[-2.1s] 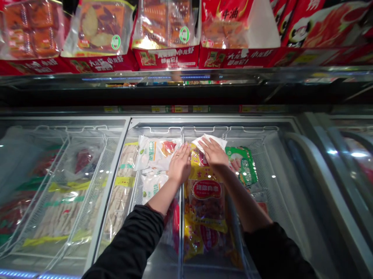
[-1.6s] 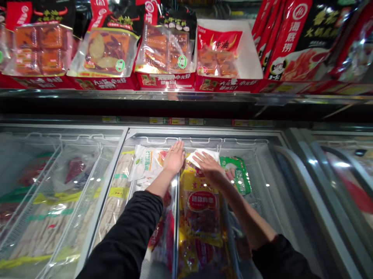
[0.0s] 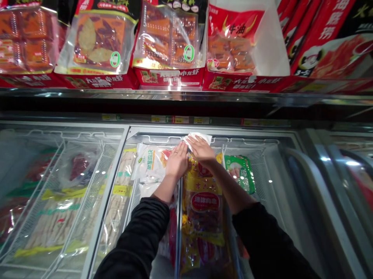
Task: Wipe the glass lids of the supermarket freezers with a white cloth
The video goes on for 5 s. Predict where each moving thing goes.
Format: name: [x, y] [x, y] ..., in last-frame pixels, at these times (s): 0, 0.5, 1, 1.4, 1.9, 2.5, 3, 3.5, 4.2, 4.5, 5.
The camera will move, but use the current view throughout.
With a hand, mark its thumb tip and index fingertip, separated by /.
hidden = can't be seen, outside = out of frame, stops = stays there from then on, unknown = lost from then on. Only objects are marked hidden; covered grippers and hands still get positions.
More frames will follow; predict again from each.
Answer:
white cloth: [198, 142] [210, 139] [218, 139] [225, 143] [214, 163] [210, 154] [218, 148] [217, 144] [212, 149] [217, 170] [214, 180]
left hand: [186, 155]/[187, 144] [186, 155]/[188, 144] [187, 155]/[188, 143] [186, 155]/[188, 143] [187, 155]/[188, 144] [219, 160]/[222, 149] [226, 154]/[229, 146] [227, 150]/[229, 141] [221, 155]/[224, 145] [227, 179]/[229, 166] [225, 187]/[226, 173]
right hand: [193, 148]/[187, 140] [202, 143]/[199, 134] [210, 142]/[208, 133] [216, 147]/[212, 138] [210, 170]/[202, 159] [233, 170]/[232, 156] [234, 168]/[233, 155] [233, 169]/[232, 155] [235, 169]/[233, 155] [237, 169]/[233, 156] [240, 172]/[235, 158]

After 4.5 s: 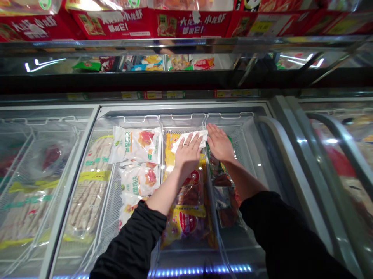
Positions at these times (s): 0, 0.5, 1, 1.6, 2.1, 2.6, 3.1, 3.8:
white cloth: [190, 141] [187, 150] [189, 161] [194, 180] [192, 199] [194, 207] [193, 230] [191, 258]
left hand: [200, 147]/[202, 136] [198, 155]/[199, 143] [201, 166]/[200, 152] [207, 188]/[207, 172] [206, 207]/[205, 190] [207, 218]/[205, 198] [207, 243]/[206, 219] [208, 276]/[206, 244]
right hand: [209, 137]/[206, 126] [212, 140]/[208, 129] [213, 165]/[211, 150] [214, 166]/[211, 150] [216, 171]/[210, 155] [217, 206]/[211, 186] [219, 206]/[211, 187] [227, 274]/[213, 236]

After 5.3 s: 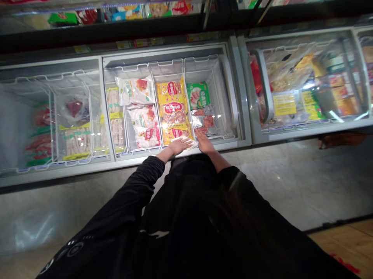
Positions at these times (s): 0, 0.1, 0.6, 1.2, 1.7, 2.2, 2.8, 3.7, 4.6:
white cloth: [183, 143] [185, 141] [194, 141] [195, 147] [203, 146] [205, 149] [209, 149] [203, 149] [213, 145]
left hand: [184, 148]/[192, 147] [187, 145]/[195, 144] [195, 145]/[201, 141] [196, 151]/[200, 145] [187, 145]/[187, 134] [185, 142]/[184, 132] stops
right hand: [200, 143]/[195, 134] [200, 142]/[195, 134] [205, 141]/[199, 132] [207, 144]/[202, 134] [204, 148]/[201, 138] [201, 152]/[197, 145] [205, 152]/[201, 144] [200, 151]/[197, 143] [209, 144]/[209, 137]

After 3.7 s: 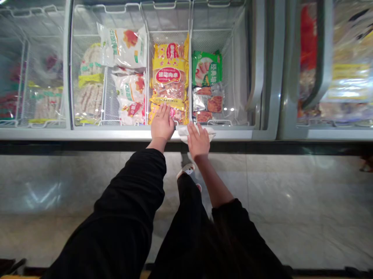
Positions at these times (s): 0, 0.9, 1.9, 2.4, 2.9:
white cloth: [196, 134] [212, 130] [201, 114] [200, 110] [197, 113]
right hand: [191, 136]/[189, 124] [206, 128]/[208, 117] [192, 113]/[191, 99] [191, 110]/[188, 97] [188, 112]/[183, 100]

